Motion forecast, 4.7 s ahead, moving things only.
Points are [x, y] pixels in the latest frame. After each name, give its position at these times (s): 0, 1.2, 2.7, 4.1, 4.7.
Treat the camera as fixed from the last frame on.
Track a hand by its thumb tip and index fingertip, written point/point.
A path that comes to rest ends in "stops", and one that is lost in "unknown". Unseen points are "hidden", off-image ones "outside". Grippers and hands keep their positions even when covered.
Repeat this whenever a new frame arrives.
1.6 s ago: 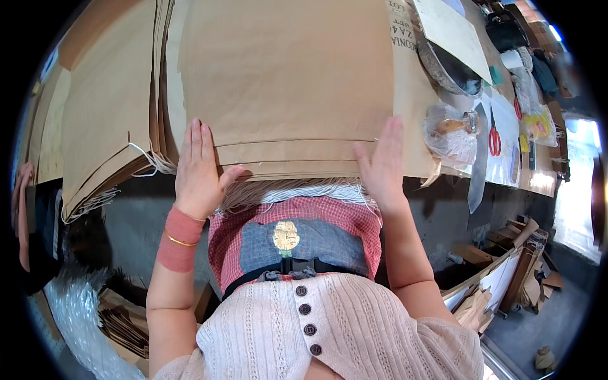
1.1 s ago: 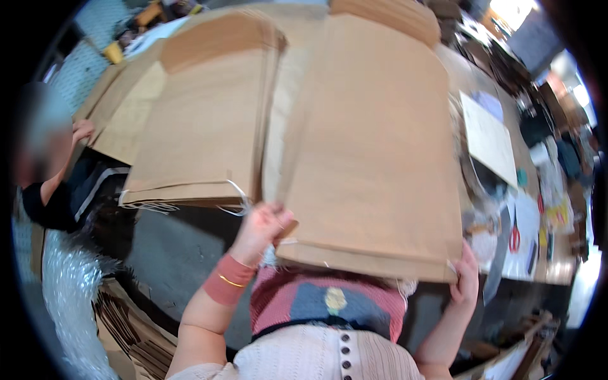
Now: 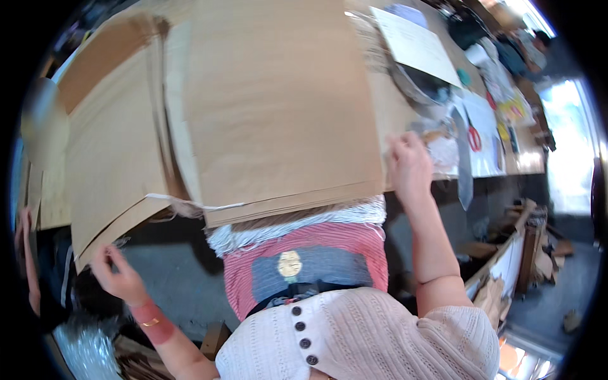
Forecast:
wooden-handled glue brush: [434, 136] [451, 84] [331, 159] [449, 150] [449, 150]
white string: hidden hidden hidden [313, 178] [304, 165]
left hand: [112, 243]/[106, 239] [257, 241]/[257, 238] [238, 229]/[236, 225] [204, 196]/[204, 193] [215, 177]/[213, 170]
right hand: [390, 156]/[386, 140] [444, 69]/[455, 83] [331, 157]/[333, 156] [399, 171]/[396, 167] [375, 161]/[385, 161]

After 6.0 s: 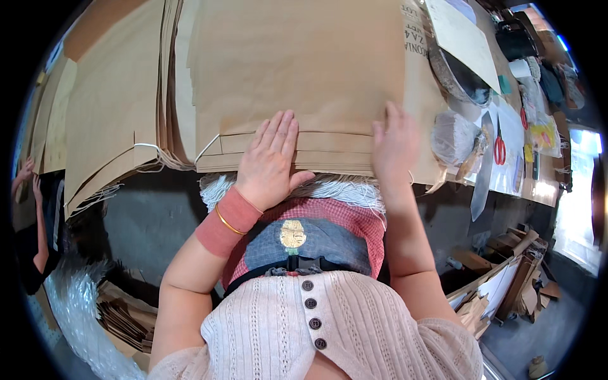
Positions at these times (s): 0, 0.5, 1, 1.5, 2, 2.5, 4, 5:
brown paper bag: [299, 66] [307, 56] [294, 30] [100, 93] [110, 92] stops
wooden-handled glue brush: [472, 155] [472, 155] [472, 155] [472, 155] [472, 155] [490, 166] [272, 135] [476, 143]
left hand: [309, 171]/[295, 120] [249, 149]/[216, 111] [212, 153]/[208, 166] [74, 201]/[80, 208] [136, 200]/[135, 200] [265, 203]/[267, 199] [220, 178]/[222, 172] [230, 211]/[227, 211]
right hand: [366, 126]/[376, 111] [380, 137]/[406, 122] [407, 151]/[408, 134] [185, 116]/[180, 97] [429, 151]/[425, 142] [486, 162]/[490, 160] [267, 128]/[271, 127] [466, 156]/[465, 139]

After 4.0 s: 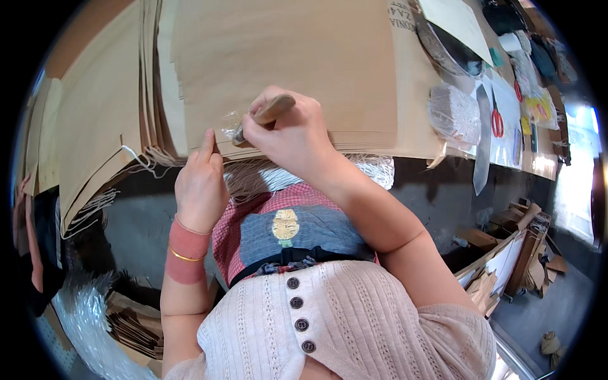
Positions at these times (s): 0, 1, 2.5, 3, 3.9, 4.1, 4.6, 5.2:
brown paper bag: [290, 62] [290, 62] [286, 59] [283, 53] [294, 34] [289, 34] [284, 22] [77, 109]
wooden-handled glue brush: [262, 117] [473, 114] stops
left hand: [214, 171]/[215, 165] [226, 203]/[223, 203] [226, 147]/[230, 125] [231, 121]/[220, 103] [200, 133]/[182, 112] [211, 138]/[199, 115] [216, 148]/[214, 159] [65, 214]/[71, 219]
right hand: [257, 113]/[261, 111] [465, 130]/[462, 113] [372, 121]/[370, 115] [366, 104]/[372, 101] [413, 122]/[416, 109] [392, 123]/[404, 108] [413, 145]/[407, 127] [169, 109]/[164, 98]

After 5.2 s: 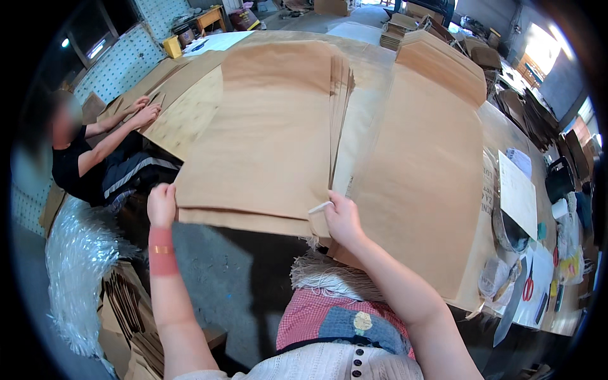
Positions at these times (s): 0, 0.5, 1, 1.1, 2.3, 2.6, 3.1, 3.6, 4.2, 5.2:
wooden-handled glue brush: [504, 283] [509, 270] [534, 255] [529, 241] [408, 265] [409, 264] [454, 274] [517, 272] [506, 286] [506, 286]
white string: hidden hidden hidden hidden hidden hidden hidden hidden [397, 306] [412, 266]
left hand: [176, 187]/[175, 194] [304, 252]/[307, 245] [380, 278]/[388, 250] [383, 278]/[390, 250] [335, 277]/[335, 276] [343, 275]/[342, 274] [334, 274]/[336, 275] [337, 271]/[334, 273] [344, 285]/[346, 283] [342, 242]/[352, 237]
right hand: [329, 203]/[326, 192] [486, 285]/[486, 275] [532, 253]/[533, 256] [529, 236]/[530, 241] [398, 270]/[402, 260] [399, 265]/[403, 259] [451, 270]/[453, 275] [520, 280]/[520, 274] [436, 320]/[435, 315] [451, 287]/[460, 285]

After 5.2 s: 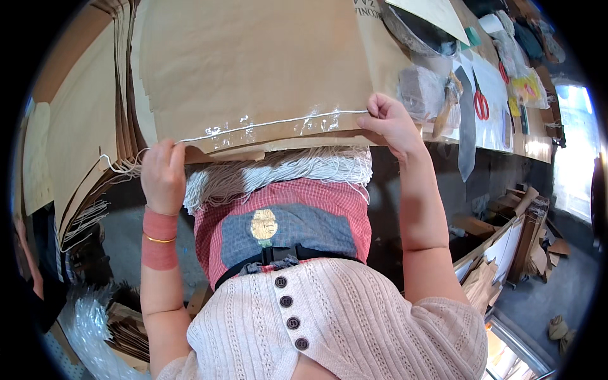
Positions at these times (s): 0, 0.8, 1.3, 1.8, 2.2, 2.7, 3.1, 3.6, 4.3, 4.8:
brown paper bag: [255, 65] [253, 64] [256, 62] [251, 37] [101, 99] [71, 117] [79, 125] stops
wooden-handled glue brush: [447, 104] [447, 104] [447, 104] [447, 104] [447, 104] [447, 104] [451, 88] [424, 122] [288, 107] [221, 123]
left hand: [176, 150]/[177, 138] [190, 134]/[182, 127] [225, 156]/[179, 121] [190, 159]/[190, 157] [93, 240]/[103, 243] [59, 218]/[60, 223] [202, 206]/[202, 205] [225, 203]/[223, 200] [201, 179]/[197, 169] [193, 181]/[192, 181]
right hand: [358, 124]/[373, 117] [335, 108]/[343, 101] [333, 124]/[362, 95] [395, 138]/[387, 115] [254, 104]/[248, 90] [133, 147]/[128, 132] [439, 112]/[433, 97] [430, 108]/[427, 108] [278, 100]/[293, 107] [206, 118]/[219, 121]

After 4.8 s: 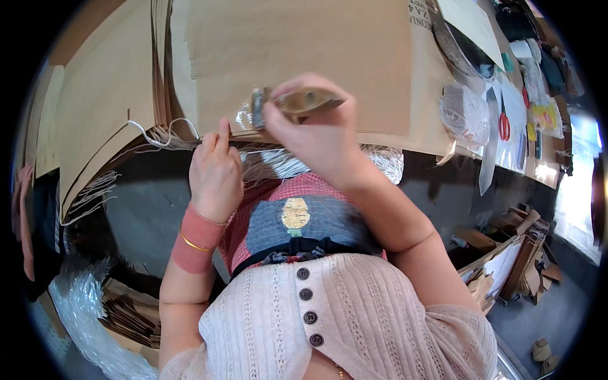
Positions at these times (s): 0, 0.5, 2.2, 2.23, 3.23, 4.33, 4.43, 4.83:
brown paper bag: [302, 57] [302, 57] [302, 57] [302, 57] [301, 49] [251, 2] [158, 35] [85, 79]
wooden-handled glue brush: [288, 104] [398, 104] [482, 123] stops
left hand: [228, 161]/[226, 161] [225, 162]/[223, 162] [205, 115]/[201, 109] [206, 117]/[203, 109] [223, 105]/[215, 99] [161, 165]/[161, 173] [114, 205]/[123, 209] [59, 194]/[64, 203]
right hand: [273, 96]/[284, 101] [394, 100]/[397, 98] [398, 118]/[402, 118] [399, 120]/[404, 119] [380, 102]/[391, 83] [384, 119]/[384, 104] [340, 104]/[338, 84] [153, 93]/[152, 82]

